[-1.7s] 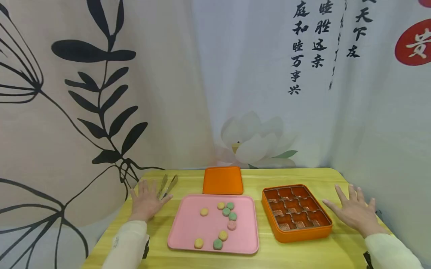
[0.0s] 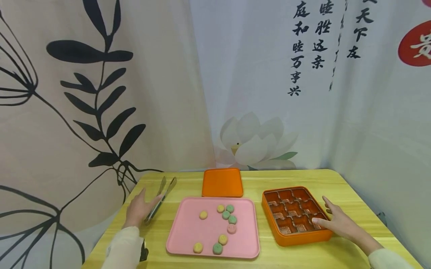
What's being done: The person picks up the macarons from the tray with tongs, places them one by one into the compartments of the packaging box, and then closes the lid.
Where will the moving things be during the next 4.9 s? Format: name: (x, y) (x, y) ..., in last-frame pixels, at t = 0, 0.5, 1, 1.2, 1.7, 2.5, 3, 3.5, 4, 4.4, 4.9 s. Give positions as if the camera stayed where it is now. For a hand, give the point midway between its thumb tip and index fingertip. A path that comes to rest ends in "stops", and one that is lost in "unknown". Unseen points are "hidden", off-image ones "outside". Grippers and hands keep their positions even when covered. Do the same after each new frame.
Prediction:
metal tongs: (160, 198) (160, 198) (160, 198) (160, 198) (159, 197) (160, 196) (158, 197) (152, 196) (155, 194) (160, 196) (170, 205)
left hand: (148, 192) (146, 196) (148, 200) (149, 201) (152, 203) (153, 205) (152, 206) (146, 207) (147, 201) (151, 203) (160, 211)
right hand: (314, 207) (312, 212) (311, 214) stops

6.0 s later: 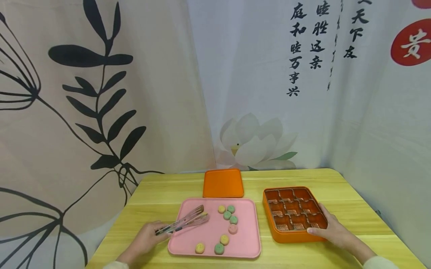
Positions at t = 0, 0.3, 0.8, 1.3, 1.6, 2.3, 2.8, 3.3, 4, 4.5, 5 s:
metal tongs: (181, 223) (181, 224) (181, 223) (183, 219) (191, 214) (237, 206) (259, 217) (258, 214) (236, 198) (218, 197) (203, 199)
yellow macaron: (204, 216) (204, 216) (202, 213) (205, 207) (213, 204) (259, 200) (282, 214) (281, 228) stops
left hand: (169, 232) (169, 232) (169, 231) (171, 228) (179, 222) (222, 214) (243, 222) (241, 222) (222, 205) (206, 204) (192, 204)

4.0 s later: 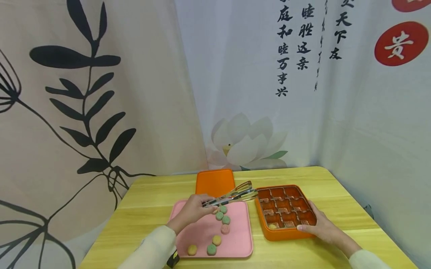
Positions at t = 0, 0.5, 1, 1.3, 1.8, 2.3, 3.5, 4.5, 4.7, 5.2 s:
metal tongs: (228, 198) (210, 198) (195, 200) (189, 201) (185, 204) (187, 210) (191, 215) (190, 213) (189, 212) (193, 209)
yellow macaron: (215, 211) (215, 211) (215, 211) (215, 211) (215, 211) (215, 211) (215, 211) (211, 204) (209, 202) (212, 199)
left hand: (214, 206) (197, 205) (184, 206) (178, 207) (172, 211) (174, 217) (179, 223) (178, 222) (177, 220) (181, 216)

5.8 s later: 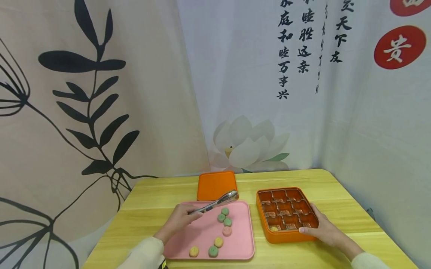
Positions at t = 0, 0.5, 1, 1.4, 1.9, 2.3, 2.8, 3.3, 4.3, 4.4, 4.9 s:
metal tongs: (211, 205) (242, 207) (266, 216) (265, 217) (255, 212) (244, 204) (228, 202) (211, 204) (193, 218) (193, 219) (195, 223)
yellow macaron: (232, 196) (263, 200) (288, 211) (290, 227) stops
left hand: (199, 213) (227, 215) (249, 223) (248, 224) (239, 220) (228, 213) (214, 209) (199, 209) (180, 225) (180, 228) (182, 231)

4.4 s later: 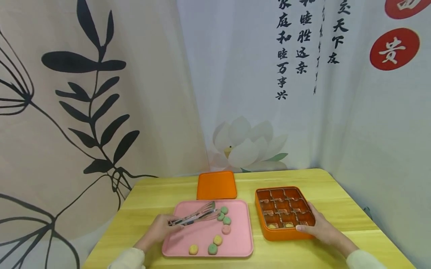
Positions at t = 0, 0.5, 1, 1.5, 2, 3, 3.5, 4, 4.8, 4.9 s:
metal tongs: (193, 217) (195, 221) (198, 222) (198, 221) (194, 221) (201, 212) (224, 203) (223, 204) (170, 237) (167, 239)
green macaron: (220, 216) (220, 216) (220, 216) (219, 215) (216, 212) (222, 202) (232, 214) stops
left hand: (180, 226) (182, 229) (186, 229) (186, 229) (182, 229) (189, 219) (211, 211) (210, 210) (155, 243) (152, 245)

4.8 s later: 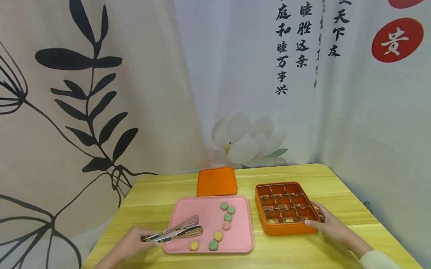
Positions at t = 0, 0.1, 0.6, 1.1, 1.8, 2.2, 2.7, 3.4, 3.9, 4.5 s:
metal tongs: (170, 234) (168, 236) (166, 242) (166, 242) (167, 236) (173, 232) (194, 216) (248, 201) (276, 203) (275, 205)
yellow macaron: (194, 245) (194, 245) (194, 245) (194, 240) (191, 226) (197, 220) (216, 205) (268, 194) (297, 198) (304, 219)
left hand: (156, 240) (153, 243) (149, 249) (150, 250) (153, 246) (159, 241) (180, 225) (232, 210) (258, 210) (258, 212)

